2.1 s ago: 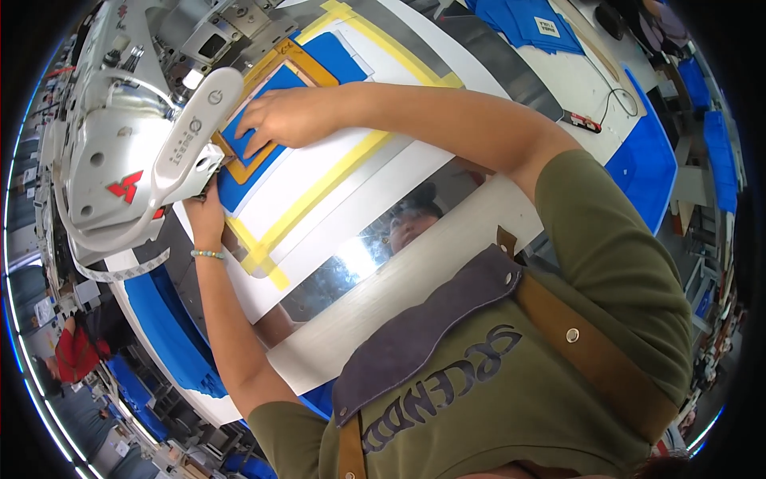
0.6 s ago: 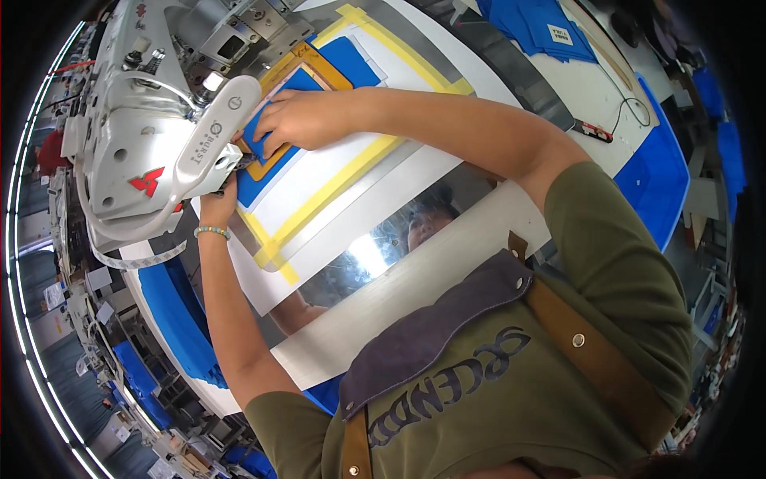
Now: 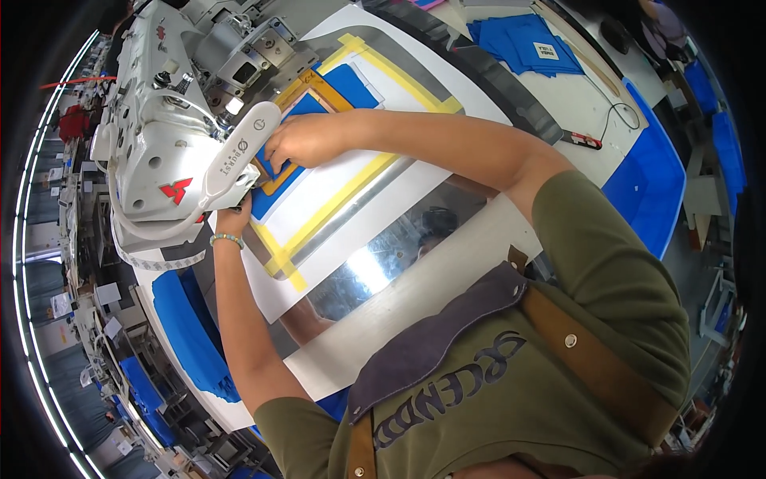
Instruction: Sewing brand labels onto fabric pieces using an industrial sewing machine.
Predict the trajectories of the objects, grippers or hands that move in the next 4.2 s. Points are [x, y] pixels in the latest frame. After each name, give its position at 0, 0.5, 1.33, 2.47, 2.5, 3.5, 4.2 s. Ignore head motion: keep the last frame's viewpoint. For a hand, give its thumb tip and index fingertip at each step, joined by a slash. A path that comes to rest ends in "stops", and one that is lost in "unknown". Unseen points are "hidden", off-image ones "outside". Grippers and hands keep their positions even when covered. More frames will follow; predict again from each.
blue fabric panel: [341, 84] [341, 84] [328, 195] [256, 225] [255, 226] [231, 264] [229, 267]
small blue fabric piece with label: [293, 122] [290, 166] [315, 164] [306, 163] [305, 163] [254, 218] [261, 215]
left hand: [247, 188]/[243, 176] [242, 188]/[237, 181] [287, 221]/[285, 201] [332, 197]/[325, 171] [331, 196]/[325, 171] [305, 213]/[296, 191] [299, 232]/[293, 200]
right hand: [293, 160]/[276, 172] [287, 163]/[274, 170] [365, 133]/[345, 127] [354, 149]/[330, 140] [352, 150]/[328, 141] [308, 185]/[289, 179] [331, 206]/[308, 209]

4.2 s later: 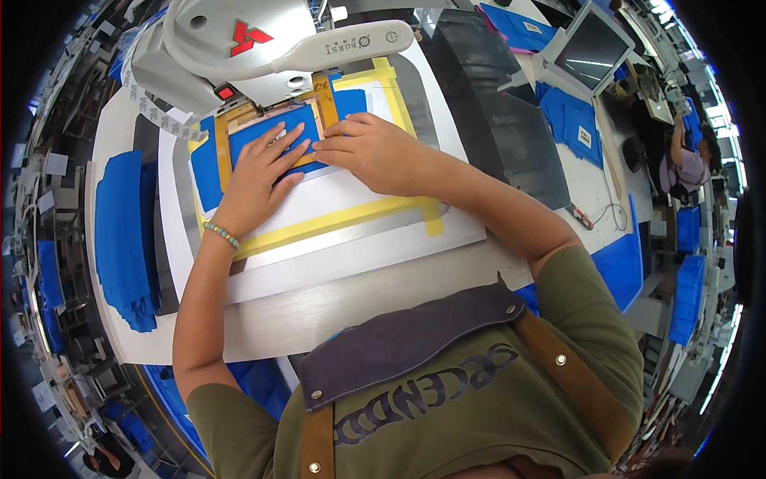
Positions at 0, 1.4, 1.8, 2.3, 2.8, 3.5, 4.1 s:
blue fabric panel: [209, 174] [290, 124] [265, 142] [283, 114] [312, 124] [180, 174] [208, 409]
small blue fabric piece with label: [275, 137] [277, 106] [264, 113] [264, 113] [264, 113] [203, 154] [205, 417]
left hand: [294, 176]/[306, 141] [278, 126]/[286, 111] [198, 133]/[189, 117] [182, 144]/[176, 136] [247, 125]/[235, 111] [131, 207]/[125, 197] [159, 419]/[156, 416]
right hand: [343, 165]/[319, 156] [343, 125]/[334, 108] [343, 130]/[336, 119] [457, 127]/[447, 116] [390, 110]/[385, 102] [420, 70]/[407, 59] [572, 81]/[562, 71]

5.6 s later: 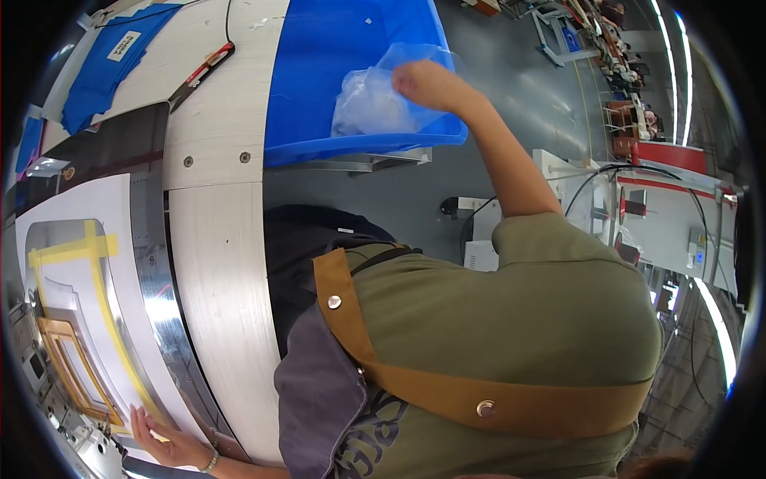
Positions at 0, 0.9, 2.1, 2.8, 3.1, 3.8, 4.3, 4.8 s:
clear plastic bag of white strips: [381, 98] [388, 100] [342, 157] hidden hidden hidden hidden hidden
white backing strip: hidden hidden [130, 175] [132, 441] [122, 379] [121, 435] [86, 388] [103, 394]
left hand: [143, 420]/[133, 408] [149, 419]/[140, 409] [143, 430]/[121, 415] [127, 468]/[127, 461] [144, 405]/[140, 406] [131, 429]/[128, 425] [144, 411]/[130, 413] [151, 396]/[127, 396]
right hand: [411, 83]/[395, 70] [397, 97]/[394, 93] [111, 135]/[125, 139] [149, 411]/[143, 394] [114, 343]/[108, 332] [133, 431]/[127, 421] [62, 357]/[63, 352] [108, 377]/[105, 372]

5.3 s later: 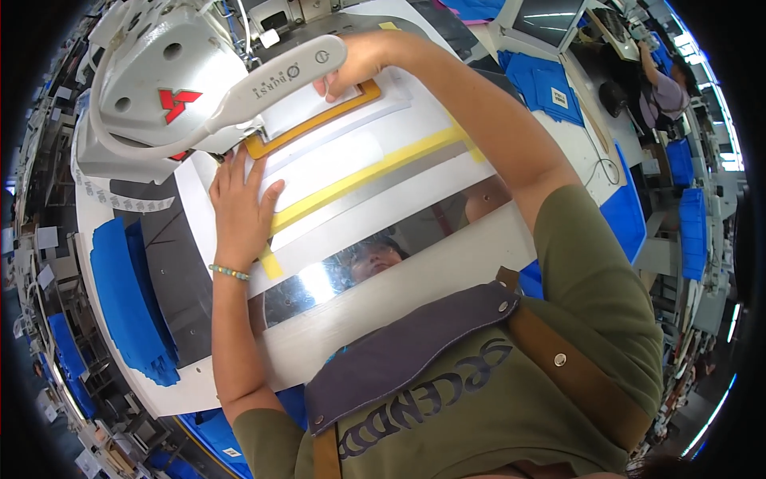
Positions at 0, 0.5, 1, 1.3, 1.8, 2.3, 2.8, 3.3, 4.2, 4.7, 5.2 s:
blue fabric panel: hidden hidden hidden hidden [125, 300] [124, 298] [143, 239] [174, 232] [199, 212] [201, 214] [262, 141]
blue fabric panel: hidden hidden hidden hidden hidden hidden hidden hidden [199, 269] [173, 273] [169, 239]
left hand: [280, 183]/[259, 154] [274, 180]/[260, 154] [276, 180]/[261, 153] [279, 180]/[263, 154] [231, 177]/[212, 168] [133, 269]/[128, 270] [180, 246]/[180, 241] [196, 259]/[188, 247] [161, 239]/[147, 217] [210, 289]/[203, 268] [231, 203]/[235, 178]
right hand: [329, 100]/[327, 94] [350, 96]/[344, 94] [358, 80]/[356, 89] [283, 101]/[287, 116] [341, 74]/[327, 70] [373, 75]/[360, 79] [325, 160]/[305, 162] [249, 192]/[244, 191] [283, 178]/[275, 174] [277, 189]/[282, 187] [375, 129]/[365, 122]

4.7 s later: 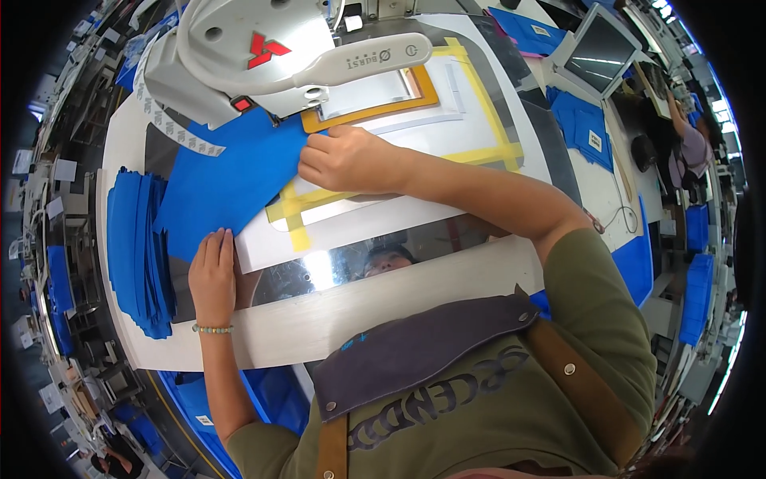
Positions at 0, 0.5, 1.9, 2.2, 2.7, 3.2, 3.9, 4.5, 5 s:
blue fabric panel: [239, 174] [316, 118] [359, 107] stops
blue fabric panel: [191, 228] [207, 180] stops
left hand: [227, 251]/[225, 229] [270, 172]/[280, 148] [299, 184]/[296, 147] [295, 179]/[288, 153] [286, 176]/[281, 153] [289, 178]/[285, 154] [291, 181]/[286, 150] [278, 177]/[279, 147] [275, 179]/[275, 150]
right hand: [320, 167]/[326, 167] [424, 133]/[417, 124] [442, 143]/[448, 112] [447, 144]/[453, 111] [461, 124]/[461, 99] [434, 45]/[435, 50] [449, 141]/[449, 112] [500, 105]/[506, 87] [588, 129]/[589, 128]

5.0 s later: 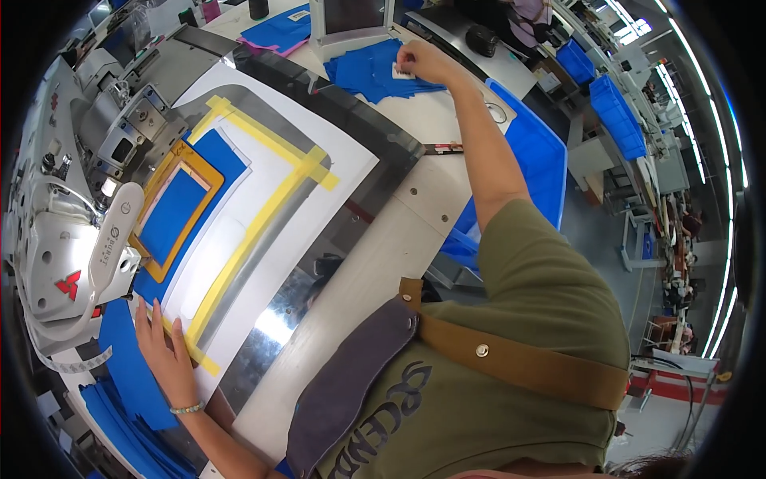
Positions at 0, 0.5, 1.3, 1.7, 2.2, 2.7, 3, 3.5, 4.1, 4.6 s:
small blue fabric piece with label: [402, 72] [187, 182] [173, 205] [169, 206] [174, 202] [168, 200] [165, 206] [177, 239] [193, 239] [195, 241]
left hand: [170, 323]/[154, 302] [155, 289]/[141, 271] [136, 273]/[127, 263] [145, 260]/[142, 239] [140, 272]/[133, 261] [143, 271]/[134, 260] [139, 273]/[134, 260] [134, 280]/[128, 271] [151, 318]/[147, 297] [194, 293]/[187, 268]
right hand: [395, 67]/[396, 64] [189, 163]/[180, 161] [180, 244]/[166, 261] [179, 247]/[162, 261] [181, 244]/[168, 258] [173, 234]/[160, 250] [167, 232]/[157, 239] [174, 243]/[162, 253] [245, 86]/[235, 63] [284, 85]/[279, 52]

